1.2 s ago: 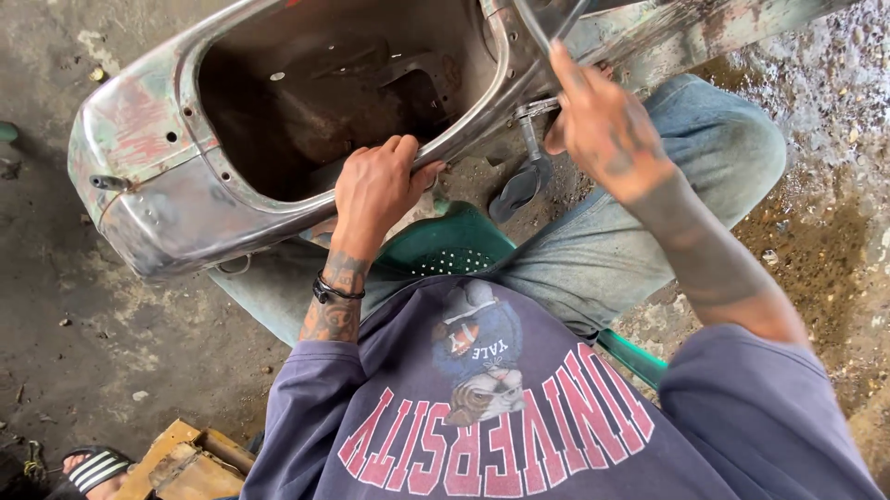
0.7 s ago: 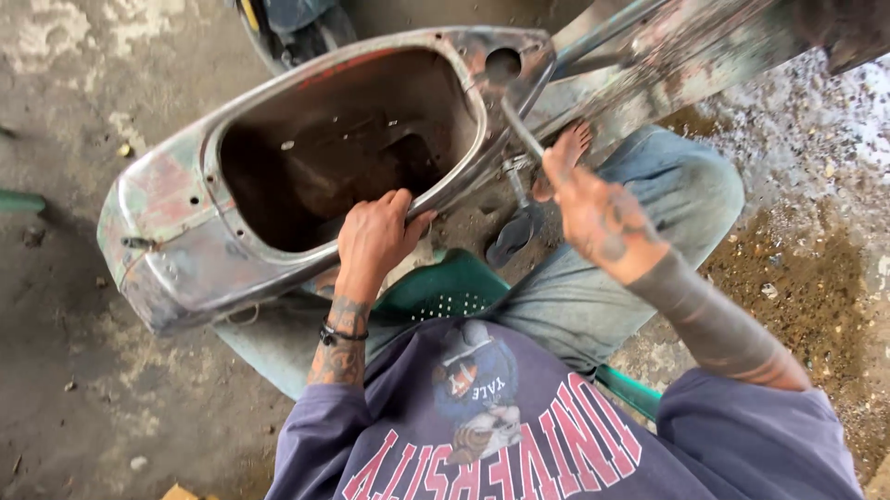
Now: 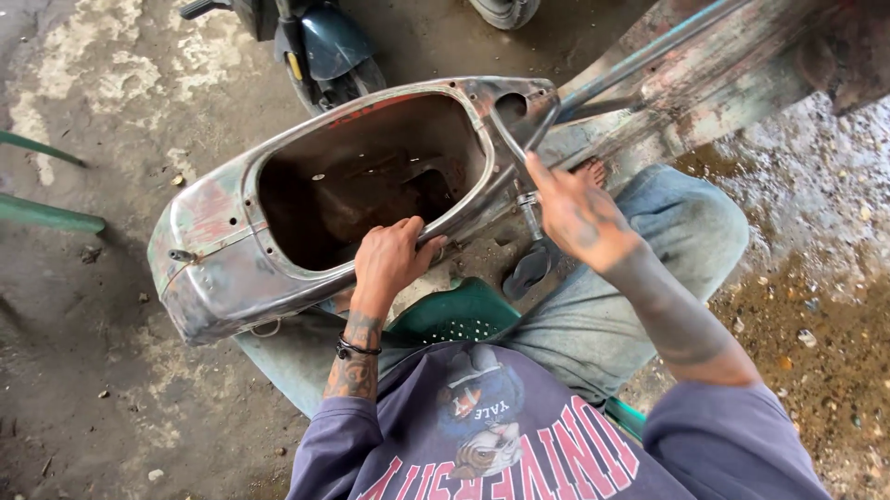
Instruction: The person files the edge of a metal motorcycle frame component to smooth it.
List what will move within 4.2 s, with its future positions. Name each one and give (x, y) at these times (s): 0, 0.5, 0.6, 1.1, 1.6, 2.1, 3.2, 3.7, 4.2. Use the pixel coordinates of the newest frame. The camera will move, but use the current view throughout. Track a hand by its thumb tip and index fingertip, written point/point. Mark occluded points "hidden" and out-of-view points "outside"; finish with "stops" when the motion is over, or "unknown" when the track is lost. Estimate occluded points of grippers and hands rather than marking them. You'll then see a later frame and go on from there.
wire brush with red handle: (523, 153) (503, 108) (507, 145) (503, 90) (512, 85) (603, 123) (532, 145) (516, 99) (532, 174)
right hand: (548, 198)/(537, 158) (527, 156)/(512, 116) (541, 193)/(524, 158) (513, 148)/(510, 122) (521, 124)/(522, 76) (607, 137)/(599, 94) (550, 179)/(537, 140) (524, 130)/(521, 88) (555, 208)/(541, 172)

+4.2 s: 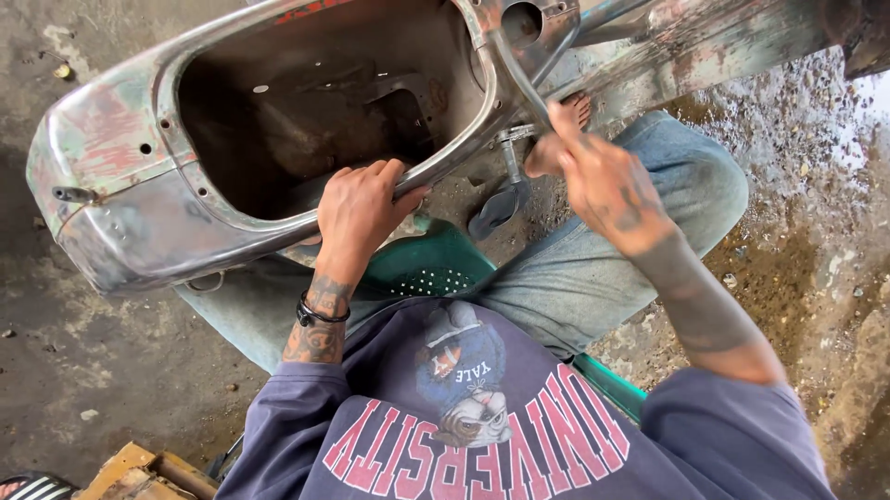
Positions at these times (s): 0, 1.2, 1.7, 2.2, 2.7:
wire brush with red handle: (541, 110) (515, 177) (497, 152) (528, 62) (534, 62)
right hand: (563, 155)/(552, 108) (538, 226)/(526, 177) (518, 191)/(511, 141) (535, 114)/(531, 50) (552, 112)/(546, 59)

